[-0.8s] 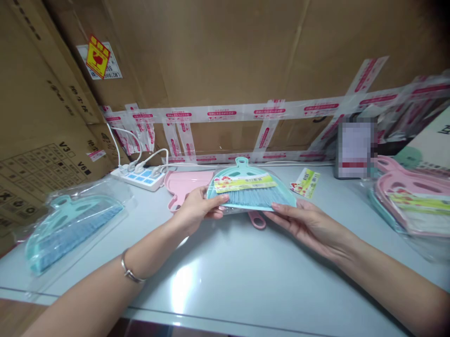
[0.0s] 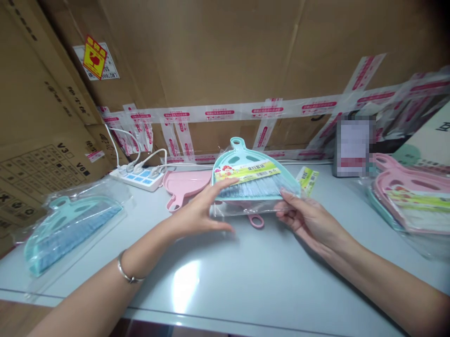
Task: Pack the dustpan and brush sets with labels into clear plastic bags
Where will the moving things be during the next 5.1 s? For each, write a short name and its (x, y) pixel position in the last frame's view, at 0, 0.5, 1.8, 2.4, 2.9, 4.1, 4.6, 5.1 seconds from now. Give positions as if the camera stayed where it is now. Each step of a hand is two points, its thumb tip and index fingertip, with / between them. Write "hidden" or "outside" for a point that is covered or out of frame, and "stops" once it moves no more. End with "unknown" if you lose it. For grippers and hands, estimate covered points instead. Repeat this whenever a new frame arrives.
teal dustpan: (250, 174) (248, 179) (246, 175) (246, 185) (252, 184) hidden hidden (434, 191)
teal brush with blue bristles: (250, 178) (249, 183) (247, 180) (245, 188) (252, 186) hidden hidden (434, 189)
yellow-green paper label: (247, 171) (244, 175) (242, 172) (249, 196) (253, 195) hidden hidden outside
clear plastic bag: (252, 187) (250, 190) (247, 186) (250, 190) (255, 189) hidden hidden (441, 203)
left hand: (236, 230)/(237, 181) (229, 202)/(230, 192) (222, 196)/(221, 184) (227, 194)/(206, 166) unknown
right hand: (277, 190)/(280, 200) (269, 219)/(287, 190) (272, 214)/(277, 179) (278, 206)/(297, 227) (280, 195)/(294, 201) unknown

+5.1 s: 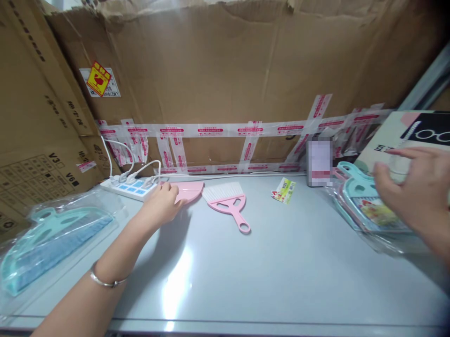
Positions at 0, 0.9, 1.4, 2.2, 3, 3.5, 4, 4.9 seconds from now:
pink dustpan: (186, 192) (163, 182) (191, 202) (215, 211) (228, 237) (227, 240) (229, 244) (229, 253)
pink brush with white bristles: (228, 200) (230, 204) (273, 195) (239, 206) (224, 225) (222, 229) (223, 232) (221, 237)
left hand: (184, 197)/(178, 195) (154, 155)/(135, 142) (170, 161)/(177, 153) (234, 196)/(222, 161) (224, 203)/(216, 214) (226, 198)/(221, 213) (228, 202)/(223, 216) (226, 199)/(220, 218)
right hand: (356, 161)/(363, 156) (249, 206)/(245, 208) (288, 180)/(285, 183) (248, 194)/(244, 194) (235, 206)/(227, 205) (229, 208)/(222, 207) (228, 210)/(221, 210) (227, 216)/(218, 215)

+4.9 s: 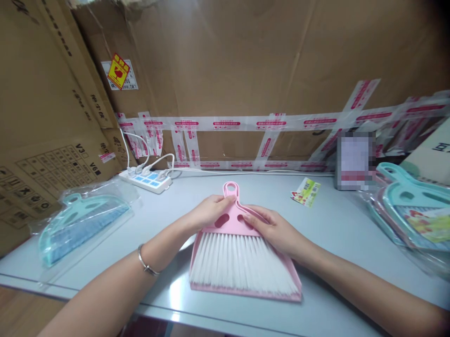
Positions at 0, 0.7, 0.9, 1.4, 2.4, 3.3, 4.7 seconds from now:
pink dustpan: (243, 253) (245, 244) (238, 229) (236, 223) (236, 217) (239, 207) (269, 193)
pink brush with white bristles: (236, 237) (240, 231) (235, 219) (233, 214) (231, 208) (233, 197) (264, 185)
yellow-green paper label: (306, 192) (306, 192) (306, 192) (303, 196) (239, 220) (249, 204) (288, 192)
clear plastic bag: (86, 210) (86, 210) (86, 210) (86, 210) (86, 210) (86, 210) (218, 206)
left hand: (240, 196)/(233, 215) (243, 209)/(243, 209) (233, 198)/(230, 202) (230, 194)/(228, 194) (229, 190)/(232, 195) (238, 200)/(234, 186) (201, 223)/(204, 214)
right hand: (241, 214)/(231, 212) (246, 201)/(238, 211) (288, 177)/(283, 179) (294, 187)/(307, 183) (241, 212)/(249, 190) (252, 198)/(248, 190) (279, 189)/(277, 176)

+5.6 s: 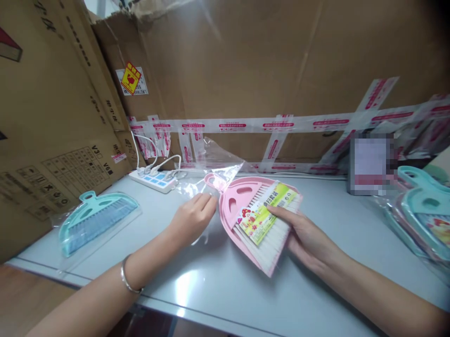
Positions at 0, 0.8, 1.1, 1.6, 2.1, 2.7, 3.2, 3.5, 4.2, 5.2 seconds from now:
pink dustpan: (255, 215) (262, 201) (262, 198) (251, 198) (248, 193) (249, 180) (250, 184) (248, 184) (247, 199) (243, 203)
pink brush with white bristles: (251, 206) (258, 194) (258, 190) (247, 192) (244, 186) (248, 174) (249, 179) (248, 181) (245, 194) (240, 197)
yellow-green paper label: (267, 213) (272, 208) (274, 207) (257, 204) (252, 197) (250, 187) (249, 192) (248, 200) (249, 215) (258, 210)
clear plastic bag: (213, 175) (235, 182) (240, 177) (249, 197) (248, 197) (249, 185) (248, 186) (247, 188) (249, 202) (225, 180)
left hand: (211, 203)/(211, 209) (234, 206)/(234, 198) (220, 188)/(228, 192) (246, 213)/(245, 200) (233, 195)/(236, 199) (228, 197)/(228, 198) (225, 196)/(222, 199) (232, 202)/(211, 176) (234, 198)/(233, 197) (196, 170)/(205, 177)
right hand: (264, 206)/(261, 196) (270, 205)/(269, 191) (271, 203)/(274, 188) (262, 208)/(260, 202) (269, 203)/(268, 194) (269, 201)/(268, 192) (268, 200)/(279, 189) (269, 203)/(281, 187) (266, 198)/(271, 196) (261, 204)/(262, 200)

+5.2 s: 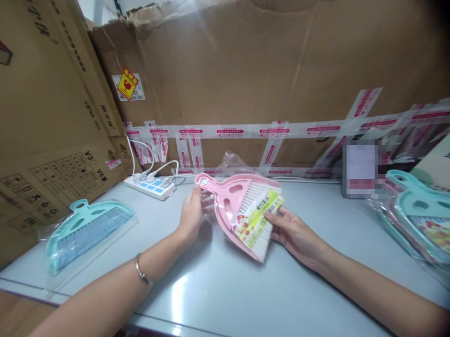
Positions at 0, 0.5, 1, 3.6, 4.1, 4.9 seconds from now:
teal dustpan: (423, 212) (423, 212) (423, 212) (431, 187) (235, 182) (252, 192)
teal brush with blue bristles: (425, 212) (425, 212) (425, 212) (430, 187) (235, 182) (252, 192)
yellow-green paper label: (435, 231) (435, 231) (435, 231) (442, 193) (238, 187) (254, 195)
clear plastic bag: (423, 221) (423, 221) (423, 221) (433, 200) (250, 194) (253, 193)
pink dustpan: (244, 210) (253, 205) (231, 198) (192, 194) stops
pink brush with white bristles: (241, 203) (249, 199) (231, 192) (268, 218) stops
yellow-green paper label: (259, 216) (272, 204) hidden (349, 207) stops
clear plastic bag: (226, 187) (109, 184) (91, 201) stops
left hand: (196, 177)/(205, 183) (156, 163)/(135, 150) (209, 183)/(205, 172) (261, 214)/(258, 200) (219, 182)/(215, 194) (215, 179)/(220, 191)
right hand: (263, 211)/(263, 206) (272, 205)/(269, 200) unknown

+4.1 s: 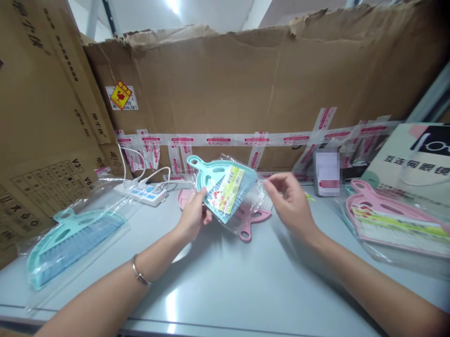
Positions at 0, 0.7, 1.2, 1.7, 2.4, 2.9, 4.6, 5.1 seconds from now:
teal dustpan: (224, 185) (238, 193) (238, 196) (236, 202) (241, 211) (223, 205) (199, 198) (198, 195)
teal brush with blue bristles: (224, 185) (238, 193) (238, 196) (237, 200) (244, 204) (226, 201) (246, 208) (248, 206)
yellow-green paper label: (226, 190) (240, 196) (245, 203) (249, 201) (261, 198) (300, 190) (300, 195) (300, 195)
clear plastic bag: (236, 194) (238, 193) (234, 191) (110, 183) (104, 191) stops
left hand: (209, 186)/(206, 197) (206, 183)/(211, 194) (215, 187)/(217, 192) (89, 173)/(75, 174) (210, 197)/(213, 169) (212, 196)/(215, 182) (192, 226)/(197, 223) (188, 214)/(194, 208)
right hand: (261, 182)/(265, 181) (248, 203)/(250, 198) (245, 208)/(248, 205) (246, 206)/(248, 200) (256, 211)/(248, 203) (290, 182)/(301, 171) (273, 209)/(254, 203) unknown

